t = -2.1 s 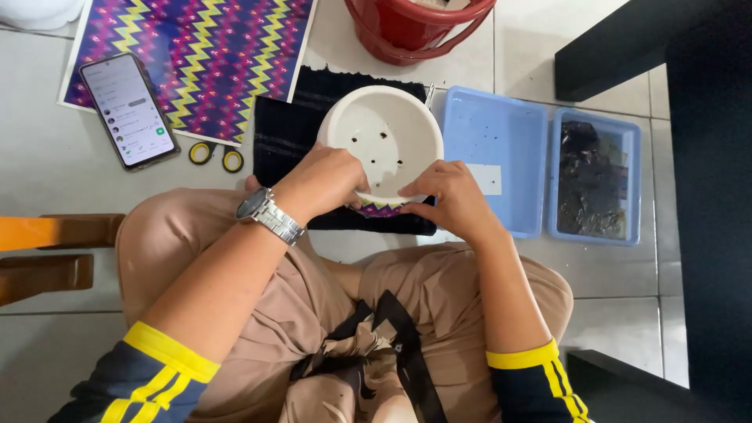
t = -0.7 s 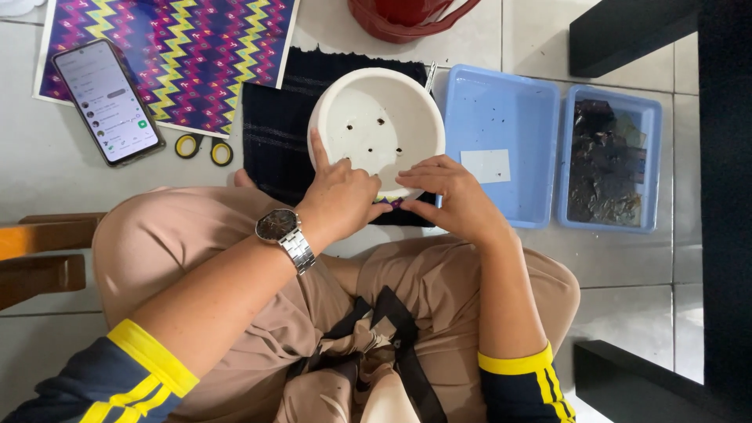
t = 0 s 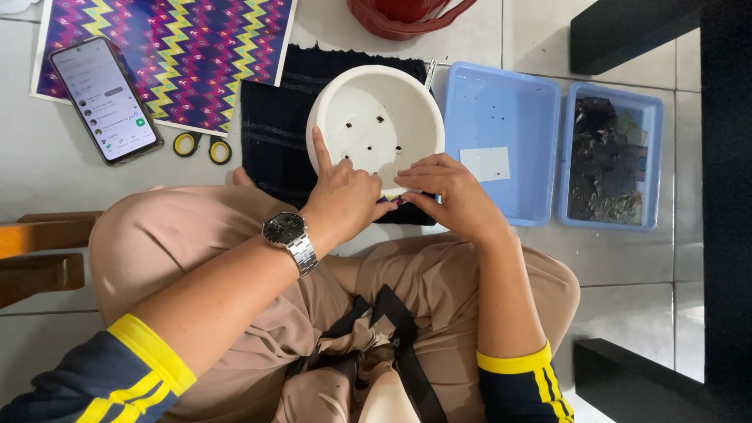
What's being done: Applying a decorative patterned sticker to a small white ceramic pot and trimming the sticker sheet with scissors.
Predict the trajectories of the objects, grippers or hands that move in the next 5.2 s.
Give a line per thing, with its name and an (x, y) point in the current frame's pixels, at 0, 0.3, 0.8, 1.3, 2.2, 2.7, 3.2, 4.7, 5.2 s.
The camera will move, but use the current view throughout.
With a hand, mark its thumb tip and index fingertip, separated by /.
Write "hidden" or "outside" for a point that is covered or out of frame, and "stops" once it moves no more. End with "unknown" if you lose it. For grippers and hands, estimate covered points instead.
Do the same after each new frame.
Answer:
small purple zigzag sticker piece: (392, 201) (388, 200) (380, 199) (385, 200) (390, 199) (399, 200) (396, 200) (375, 206) (375, 205)
left hand: (391, 208)/(366, 195) (378, 220)/(368, 191) (346, 200)/(353, 187) (364, 210)/(358, 191) (396, 212)/(368, 194) (406, 205)/(360, 208) (406, 203)/(367, 208) (344, 184)/(349, 181) (337, 184)/(351, 179)
right hand: (403, 197)/(398, 184) (401, 203)/(398, 184) (401, 209)/(399, 183) (397, 207)/(402, 189) (401, 198)/(394, 180) (404, 202)/(391, 182) (399, 209)/(394, 190) (394, 213)/(395, 193) (394, 213)/(394, 191)

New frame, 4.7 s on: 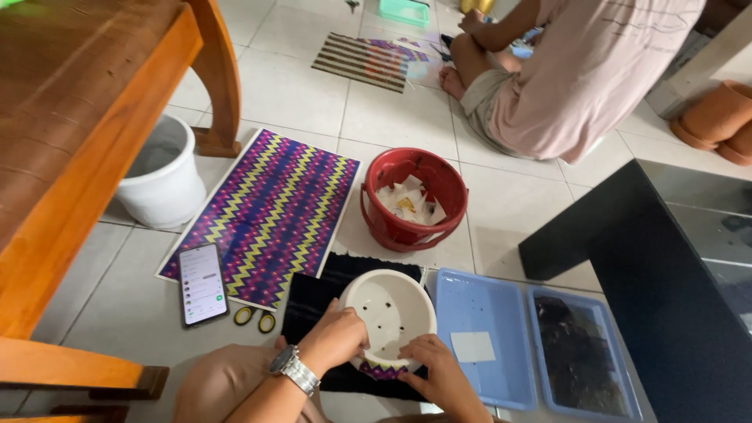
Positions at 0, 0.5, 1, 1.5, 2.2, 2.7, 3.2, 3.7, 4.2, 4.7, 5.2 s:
small white ceramic pot: (388, 320) (387, 319) (388, 320) (388, 321) (387, 321) (387, 322) (387, 321) (387, 320) (390, 352) (385, 338) (384, 340)
small purple zigzag sticker piece: (383, 371) (383, 371) (383, 370) (383, 372) (383, 372) (383, 372) (381, 371) (379, 371) (411, 342) (403, 328) (403, 335)
left hand: (360, 352)/(364, 350) (354, 352)/(365, 349) (357, 354)/(365, 350) (355, 353)/(365, 350) (357, 354)/(365, 350) (356, 353)/(364, 350) (355, 353)/(365, 350) (362, 364)/(358, 362) (395, 318)/(398, 333) (392, 292)/(398, 323) (388, 304)/(404, 320)
right hand: (398, 376)/(399, 359) (398, 378)/(398, 358) (399, 378)/(399, 360) (398, 380)/(397, 359) (397, 379)/(397, 359) (397, 378)/(397, 359) (396, 378)/(397, 361) (389, 377)/(400, 363) (421, 351)/(420, 337) (355, 368)/(386, 317) (358, 368)/(394, 329)

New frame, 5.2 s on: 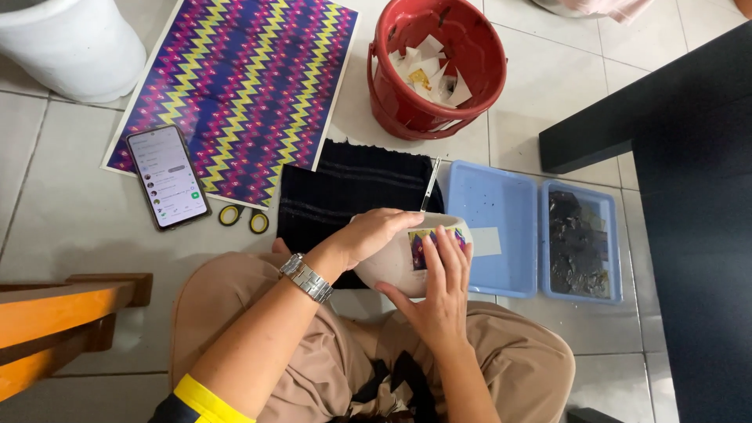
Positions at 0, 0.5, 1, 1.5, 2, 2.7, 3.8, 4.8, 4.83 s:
left hand: (420, 213)/(432, 229) (423, 238)/(414, 251) (427, 225)/(414, 249) (427, 259)/(417, 253) (427, 251)/(419, 254) (427, 264)/(413, 255) (432, 260)/(416, 255) (427, 262)/(420, 256) (426, 262)/(421, 256)
right hand: (378, 281)/(426, 242) (383, 281)/(428, 244) (380, 282)/(425, 243) (435, 276)/(456, 235) (418, 292)/(444, 244) (460, 291)/(464, 254) (470, 272)/(474, 243) (465, 274)/(463, 244) (465, 274)/(464, 243)

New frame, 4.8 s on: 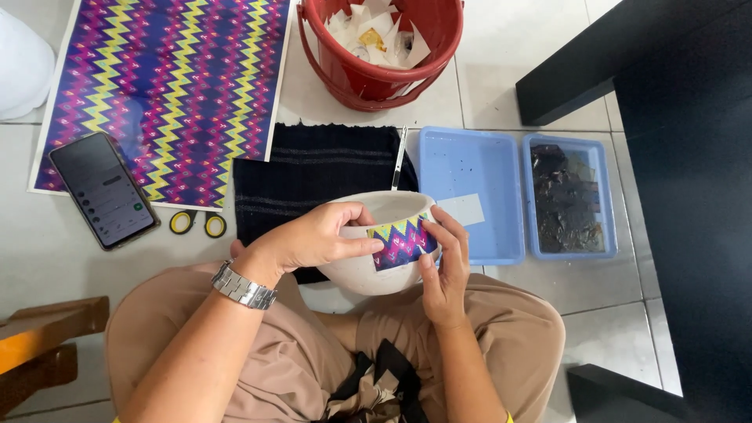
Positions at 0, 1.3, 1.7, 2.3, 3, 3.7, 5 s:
small purple zigzag sticker piece: (402, 242) (398, 254) (400, 243) (395, 238) (394, 239) (385, 243) (394, 252)
left hand: (383, 249)/(380, 242) (379, 243)/(385, 243) (389, 246)/(380, 242) (390, 241)/(376, 241) (373, 239)/(371, 241) (384, 223)/(383, 233) (381, 257)/(394, 242)
right hand: (427, 256)/(425, 222) (374, 280)/(377, 237) (458, 244)/(444, 216) (439, 238)/(420, 210) (444, 242)/(428, 224) (384, 267)/(436, 207) (398, 231)/(431, 202)

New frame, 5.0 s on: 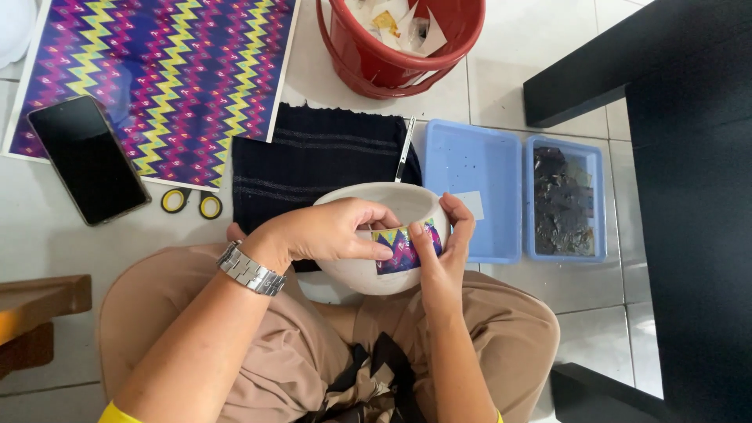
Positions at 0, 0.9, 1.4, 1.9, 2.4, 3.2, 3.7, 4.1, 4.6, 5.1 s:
small purple zigzag sticker piece: (407, 248) (390, 237) (390, 236) (388, 236) (392, 233) (394, 233) (395, 239) stops
left hand: (395, 253)/(406, 238) (401, 218)/(394, 230) (405, 252)/(392, 234) (404, 241)/(386, 228) (407, 255)/(391, 231) (407, 252)/(392, 226) (407, 231)/(394, 233) (402, 222)/(393, 232) (403, 222)/(393, 234) (411, 219)/(392, 235)
right hand: (413, 226)/(446, 199) (421, 240)/(437, 194) (413, 243)/(438, 194) (424, 235)/(436, 194) (406, 248)/(428, 199) (430, 229)/(429, 199) (425, 205)/(431, 200) (420, 218)/(428, 200) (425, 218)/(430, 200) (424, 204)/(429, 201)

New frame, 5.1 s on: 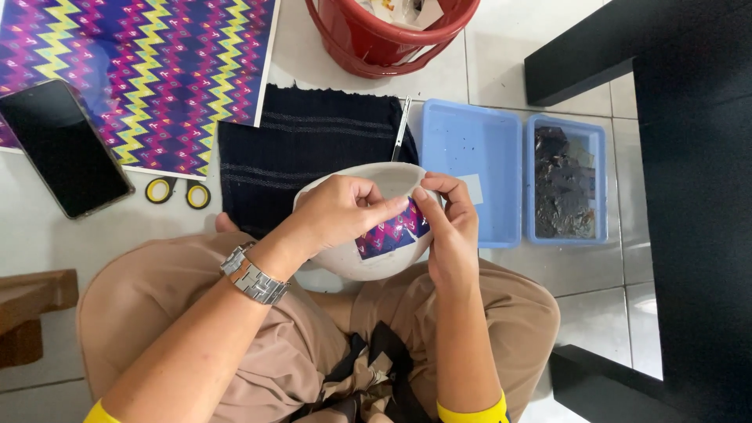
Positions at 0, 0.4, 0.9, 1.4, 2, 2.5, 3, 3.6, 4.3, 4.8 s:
left hand: (407, 206)/(388, 222) (403, 203)/(389, 223) (400, 202)/(387, 219) (404, 223)/(387, 225) (400, 211)/(387, 224) (403, 210)/(386, 225) (407, 214)/(387, 226) (403, 214)/(383, 225) stops
right hand: (422, 189)/(427, 186) (421, 189)/(425, 186) (420, 203)/(424, 184) (422, 191)/(424, 187) (418, 193)/(422, 190) (413, 195)/(422, 188) (423, 191)/(422, 191) (415, 201)/(411, 193) (420, 195)/(410, 191) (418, 212)/(415, 190)

